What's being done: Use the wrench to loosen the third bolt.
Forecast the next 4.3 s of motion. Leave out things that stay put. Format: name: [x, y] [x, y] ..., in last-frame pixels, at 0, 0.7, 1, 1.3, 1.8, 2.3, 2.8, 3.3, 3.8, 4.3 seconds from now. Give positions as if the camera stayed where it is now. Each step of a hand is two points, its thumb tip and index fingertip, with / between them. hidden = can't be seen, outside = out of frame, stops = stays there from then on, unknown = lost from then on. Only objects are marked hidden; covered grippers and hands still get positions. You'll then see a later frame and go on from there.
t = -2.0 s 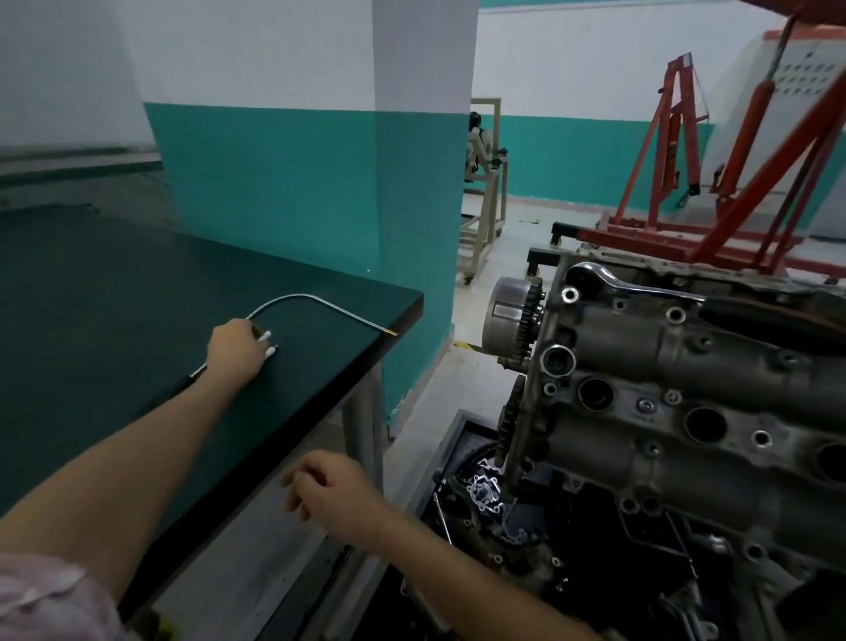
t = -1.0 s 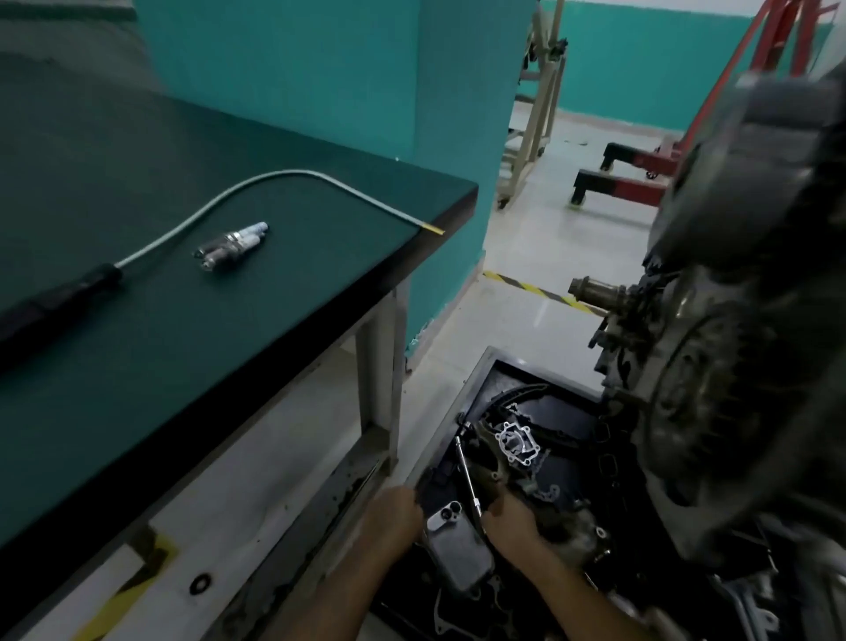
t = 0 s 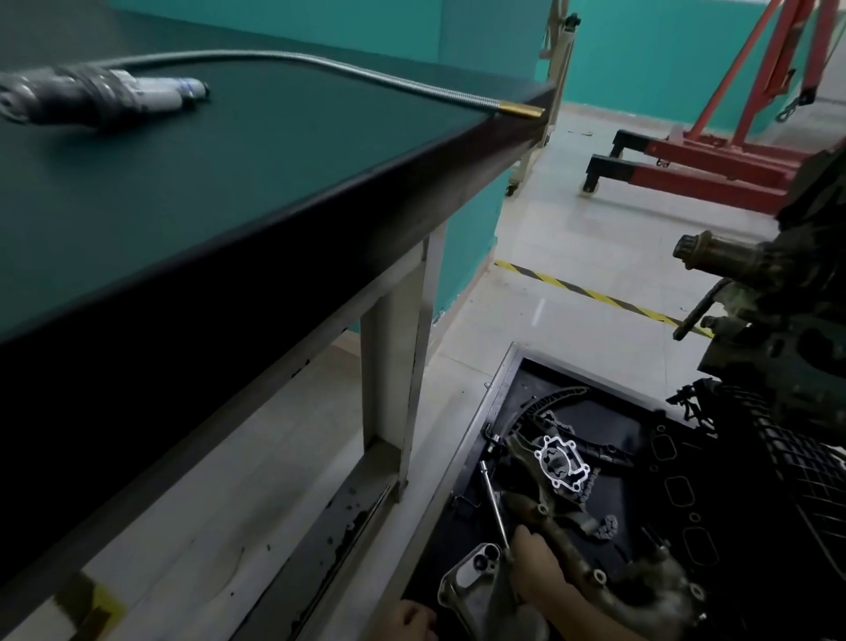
long chrome socket extension: [497, 511] [499, 503] [562, 536] hidden hidden hidden hidden hidden hidden hidden
left hand: [380, 592]/[392, 610] [460, 559]/[479, 565] [511, 512]/[544, 544] [693, 432]/outside unknown
right hand: [509, 549]/[515, 553] [500, 519]/[500, 552] [524, 537]/[500, 587] unknown

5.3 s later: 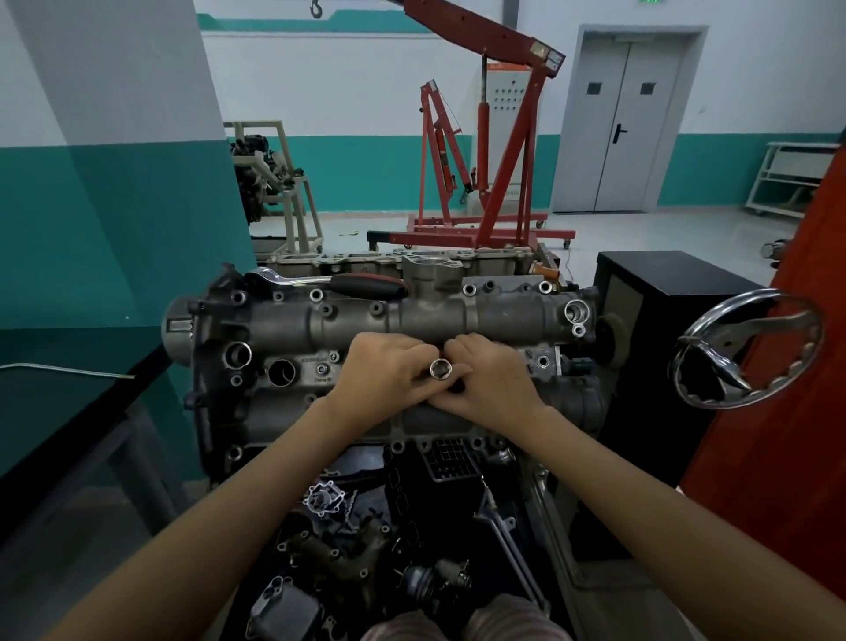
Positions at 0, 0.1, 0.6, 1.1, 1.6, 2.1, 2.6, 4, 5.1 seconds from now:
right hand: [427, 383]/[457, 373] [430, 379]/[454, 377] [423, 374]/[438, 368] [429, 376]/[449, 360] stops

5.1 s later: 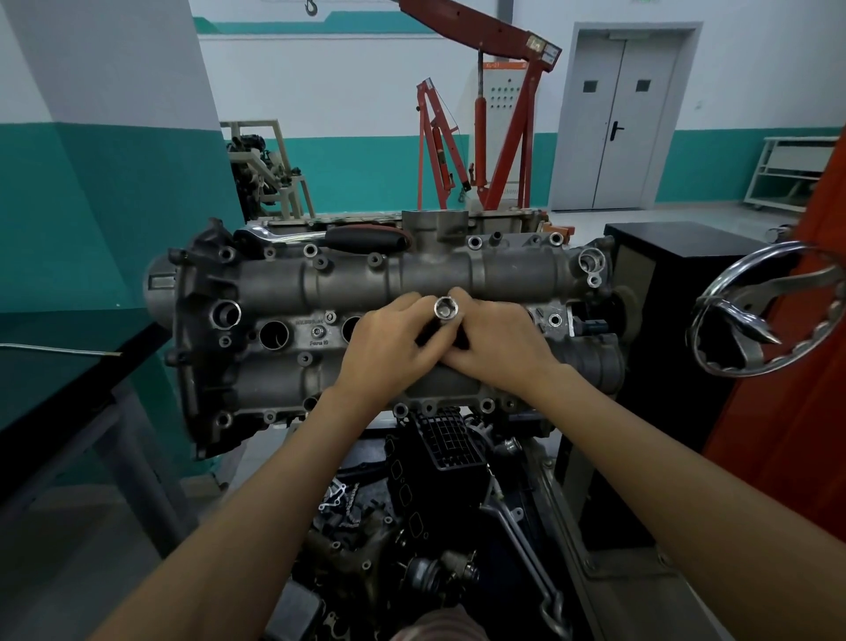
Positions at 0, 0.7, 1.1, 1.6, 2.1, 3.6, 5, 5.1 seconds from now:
right hand: [425, 330]/[448, 316] [436, 328]/[457, 332] [428, 328]/[448, 330] [429, 330]/[456, 335] [431, 337]/[459, 344] [446, 331]/[465, 336] [432, 328]/[457, 333] [435, 328]/[456, 331]

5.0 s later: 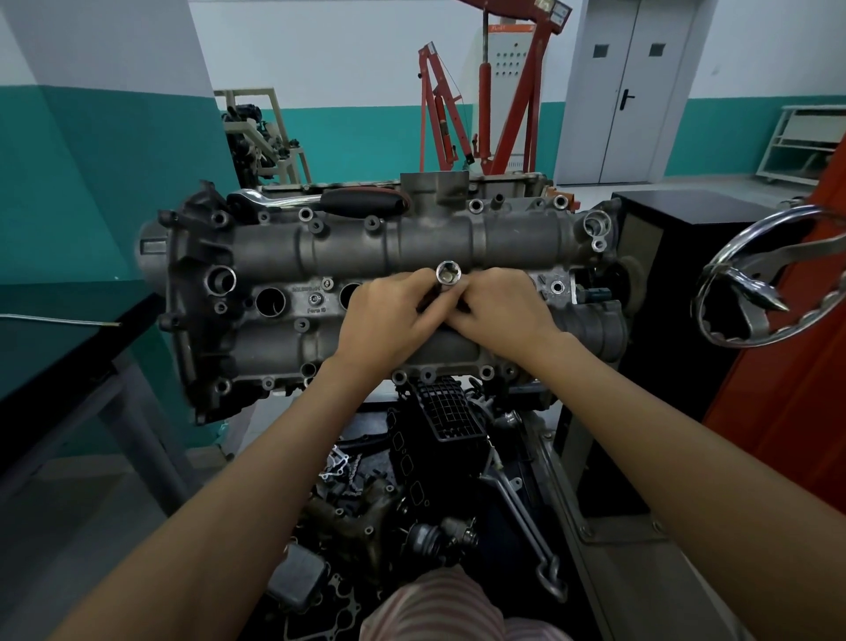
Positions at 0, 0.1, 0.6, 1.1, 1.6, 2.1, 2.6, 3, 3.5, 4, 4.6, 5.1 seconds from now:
right hand: [431, 295]/[457, 301] [434, 296]/[456, 299] [428, 297]/[454, 299] [432, 300]/[449, 283] [446, 296]/[461, 302] [447, 297]/[463, 307] [444, 302]/[459, 305] [445, 297]/[458, 299] [444, 298]/[457, 299] [440, 297]/[457, 296] [434, 297]/[451, 293] [441, 294]/[456, 299]

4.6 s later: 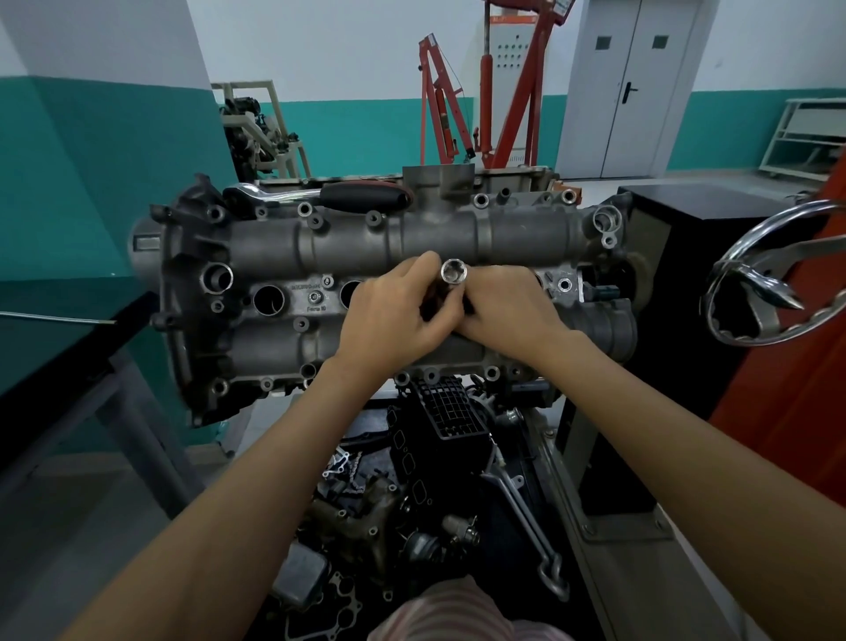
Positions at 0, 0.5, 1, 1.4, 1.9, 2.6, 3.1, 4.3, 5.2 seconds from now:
right hand: [437, 295]/[454, 291] [444, 291]/[460, 297] [438, 297]/[451, 280] [442, 293]/[461, 307] [437, 291]/[456, 299] [440, 298]/[460, 302] [437, 290]/[457, 302] [444, 292]/[460, 290] [435, 294]/[450, 280]

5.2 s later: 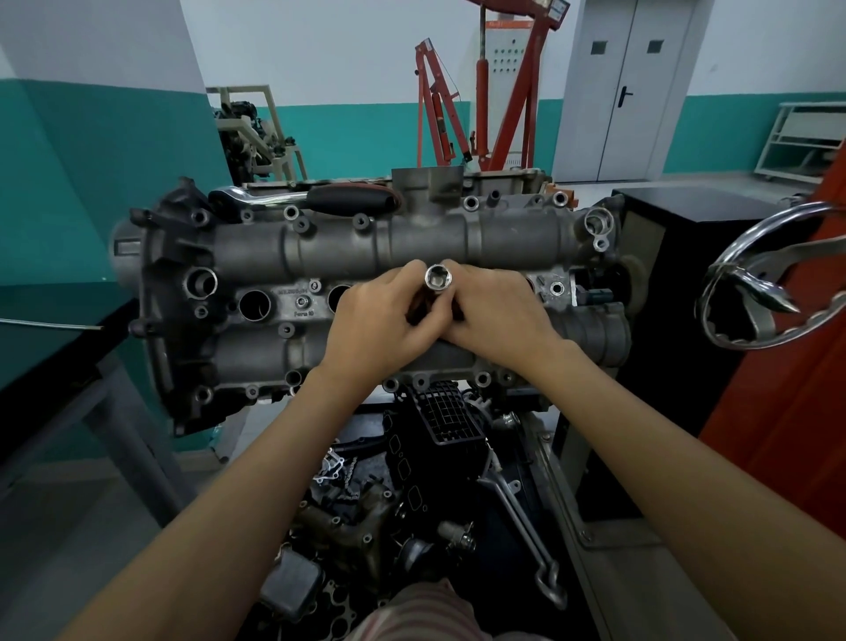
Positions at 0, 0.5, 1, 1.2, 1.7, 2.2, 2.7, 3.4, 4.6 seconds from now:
right hand: [424, 299]/[440, 284] [426, 294]/[449, 300] [421, 299]/[445, 305] [424, 297]/[441, 290] [427, 295]/[451, 309] [425, 296]/[435, 275] [427, 302]/[442, 281] [426, 295]/[450, 303] [422, 300]/[439, 287]

